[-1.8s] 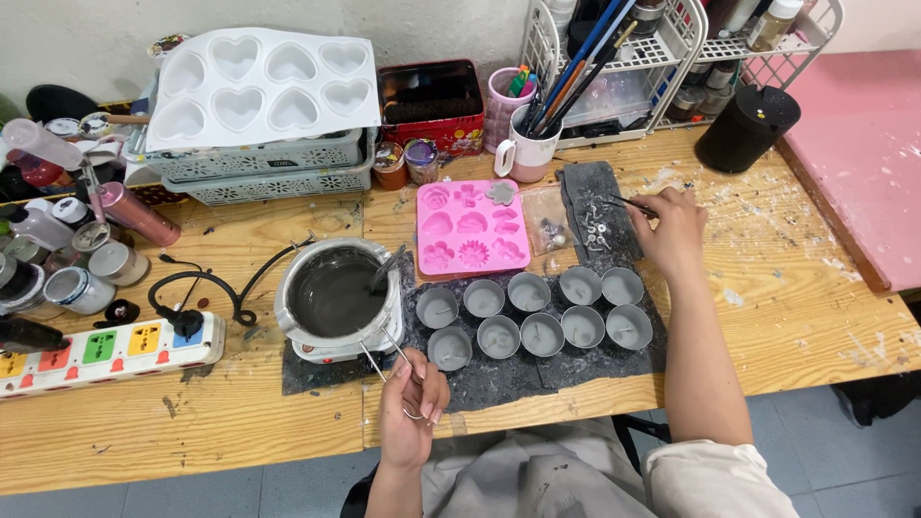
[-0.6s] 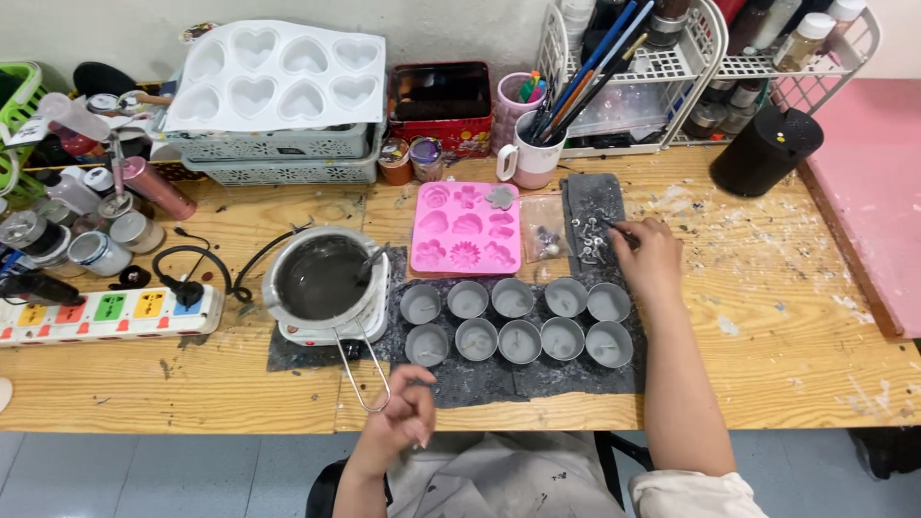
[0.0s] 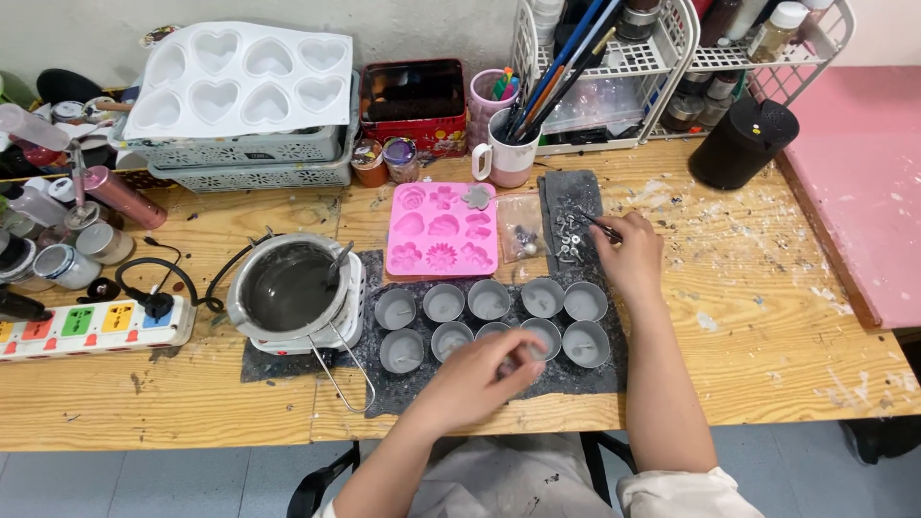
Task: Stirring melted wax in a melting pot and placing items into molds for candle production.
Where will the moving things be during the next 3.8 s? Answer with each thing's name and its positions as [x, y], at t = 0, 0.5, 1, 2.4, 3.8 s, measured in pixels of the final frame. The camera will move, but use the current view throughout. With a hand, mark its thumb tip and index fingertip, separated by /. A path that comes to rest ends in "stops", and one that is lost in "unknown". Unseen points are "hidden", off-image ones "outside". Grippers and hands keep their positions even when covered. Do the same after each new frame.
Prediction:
left hand: [540, 371]/[540, 351] [547, 196]/[541, 198] [552, 198]/[542, 192] [550, 212]/[540, 208] [545, 220]/[555, 217]

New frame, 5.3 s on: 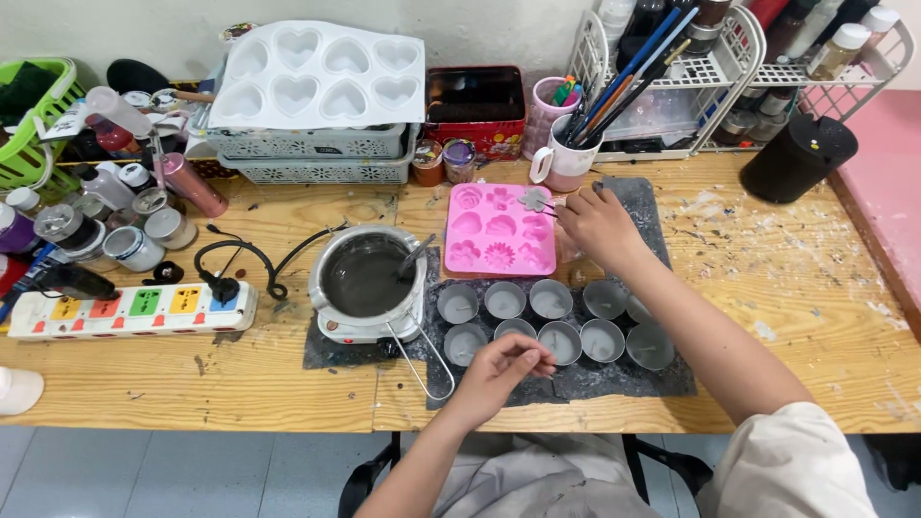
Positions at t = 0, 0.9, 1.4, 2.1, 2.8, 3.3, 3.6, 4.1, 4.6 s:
black metal tweezers: [551, 210] [469, 204] [388, 271] [561, 170] [556, 195] [550, 196] [541, 169] [508, 213] [504, 218]
gray flower-shaped wax piece: [532, 200] [439, 190] [382, 269] [364, 280] stops
small gray wax scrap: hidden hidden hidden hidden [532, 202] [528, 203] [486, 223] [485, 221] [488, 215]
left hand: [534, 353]/[545, 354] [388, 352]/[423, 342] [409, 352]/[429, 342] [388, 358]/[417, 350] stops
right hand: [572, 226]/[559, 209] [507, 221]/[490, 198] [420, 285]/[392, 273] [556, 178]/[560, 168] [561, 198]/[557, 184] [553, 197]/[552, 186] [536, 174]/[538, 168] [513, 217]/[521, 213] [503, 224]/[515, 223]

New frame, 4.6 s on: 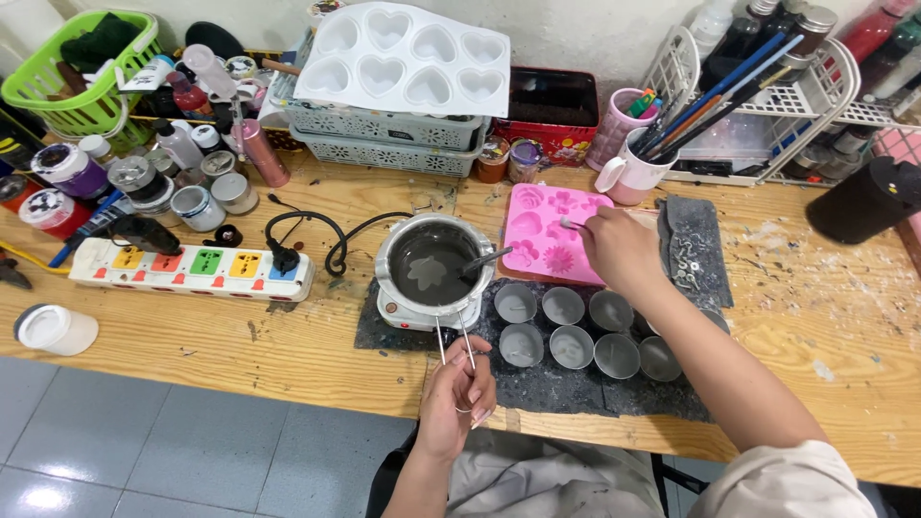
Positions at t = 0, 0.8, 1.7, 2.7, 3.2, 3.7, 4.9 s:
black metal tweezers: [581, 227] [511, 253] [614, 227] [747, 217] [809, 324] [781, 252] [700, 262]
pink silicone flower mold: [555, 233] [555, 233] [555, 233] [640, 198] [656, 221] [630, 227] [592, 222]
left hand: [460, 354]/[487, 351] [461, 356]/[489, 350] [458, 378]/[485, 370] [628, 358]/[630, 321] [631, 252]/[635, 239] [613, 244]/[624, 236] [586, 245]/[592, 236]
right hand: [580, 234]/[591, 234] [519, 268]/[520, 251] [609, 256]/[632, 251] [679, 214]/[717, 238] [722, 271]/[748, 319] [777, 262]/[747, 272] [699, 268]/[702, 253]

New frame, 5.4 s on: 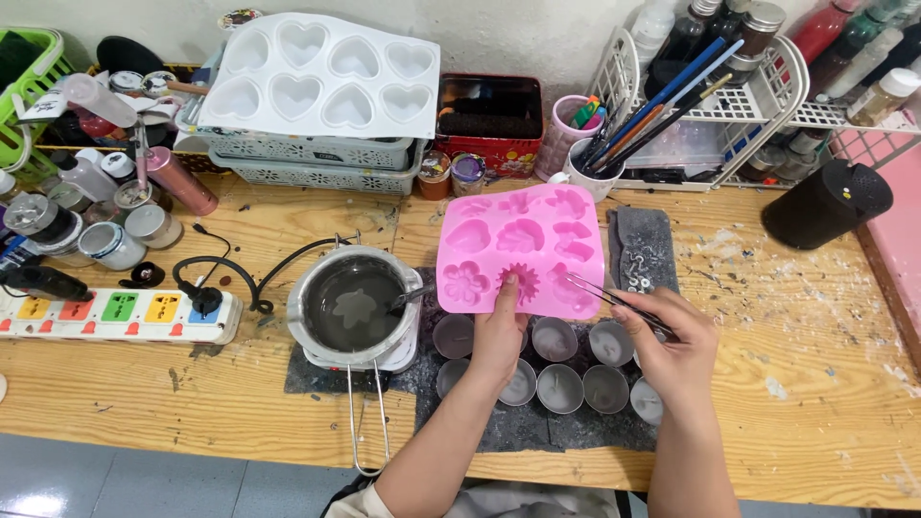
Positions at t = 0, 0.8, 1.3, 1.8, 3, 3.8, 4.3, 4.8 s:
black metal tweezers: [622, 305] [612, 303] [600, 301] [586, 305] [581, 299] [391, 322] [385, 320] [631, 213]
left hand: [509, 279]/[516, 264] [513, 281]/[521, 270] [513, 280]/[521, 271] [516, 284]/[525, 271] [530, 290]/[538, 285] [499, 300]/[494, 299] [537, 302]/[538, 290] [520, 283]/[523, 270]
right hand: [616, 307]/[621, 290] [613, 307]/[616, 287] [604, 308]/[604, 292] [597, 315]/[601, 297] [589, 310]/[590, 296] [444, 345]/[404, 323] [446, 343]/[411, 320] [638, 233]/[628, 218]

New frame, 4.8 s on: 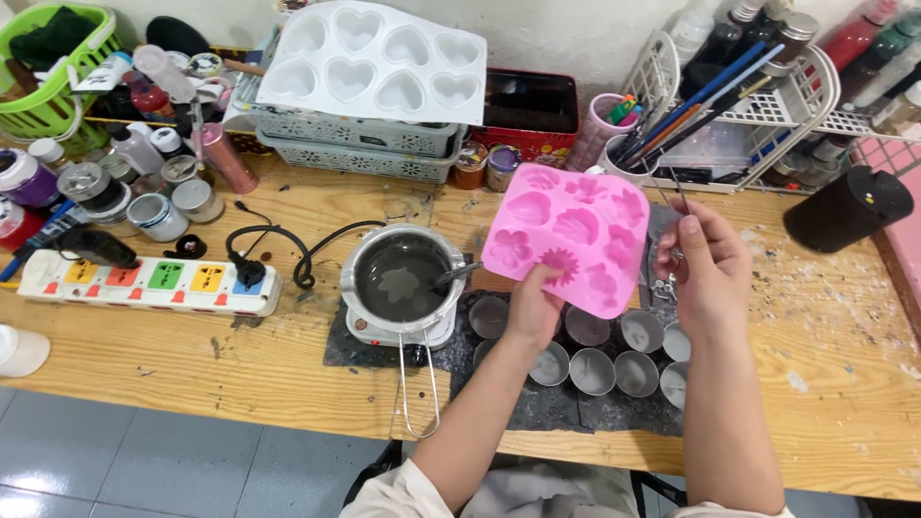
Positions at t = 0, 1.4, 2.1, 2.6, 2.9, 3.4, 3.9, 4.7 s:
black metal tweezers: [676, 201] [781, 254] [777, 255] [795, 278] [787, 264] [784, 258] [762, 267] [654, 265]
pink silicone flower mold: [570, 235] [610, 253] [601, 260] [604, 261] [598, 257] [597, 255] [584, 251] [578, 246]
left hand: [554, 270]/[558, 257] [576, 270]/[569, 249] [565, 267]/[562, 247] [565, 265]/[562, 246] [561, 260]/[559, 244] [561, 256]/[562, 240] [550, 254]/[548, 238] [549, 251]/[543, 234]
right hand: [683, 221]/[672, 207] [706, 268]/[737, 288] [695, 274]/[734, 294] [707, 289]/[740, 311] [703, 276]/[736, 302] [700, 277]/[729, 300] [792, 289]/[737, 311] [658, 279]/[668, 254]

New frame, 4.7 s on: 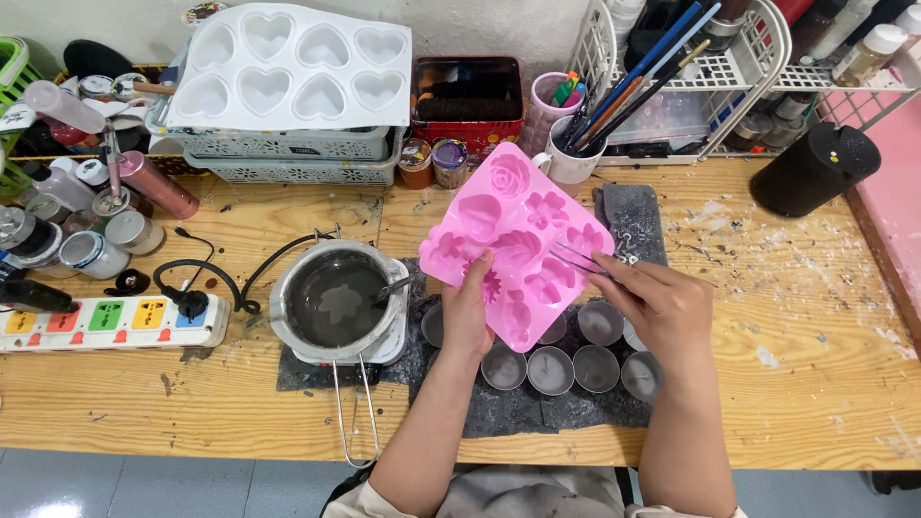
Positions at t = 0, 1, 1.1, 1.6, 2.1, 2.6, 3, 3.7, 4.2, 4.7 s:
black metal tweezers: [587, 263] [596, 266] [595, 269] [597, 269] [602, 272] [572, 279] [371, 298] [406, 283] [657, 238] [710, 263]
pink silicone flower mold: [518, 246] [519, 247] [519, 247] [522, 248] [522, 249] [526, 252] [541, 233] [535, 232] [540, 253] [557, 254]
left hand: [486, 256]/[482, 237] [486, 257]/[481, 240] [488, 259]/[483, 240] [492, 258]/[489, 241] [491, 259]/[490, 242] [496, 260]/[493, 245] [516, 269]/[515, 254] [496, 261]/[502, 251] [506, 260]/[507, 239] [515, 261]/[514, 239]
right hand: [594, 277]/[599, 250] [596, 273]/[602, 255] [596, 276]/[604, 256] [601, 276]/[601, 261] [606, 275]/[606, 262] [581, 275]/[581, 264] [425, 312]/[391, 291] [438, 308]/[423, 279] [622, 257]/[633, 253] [639, 269]/[677, 302]

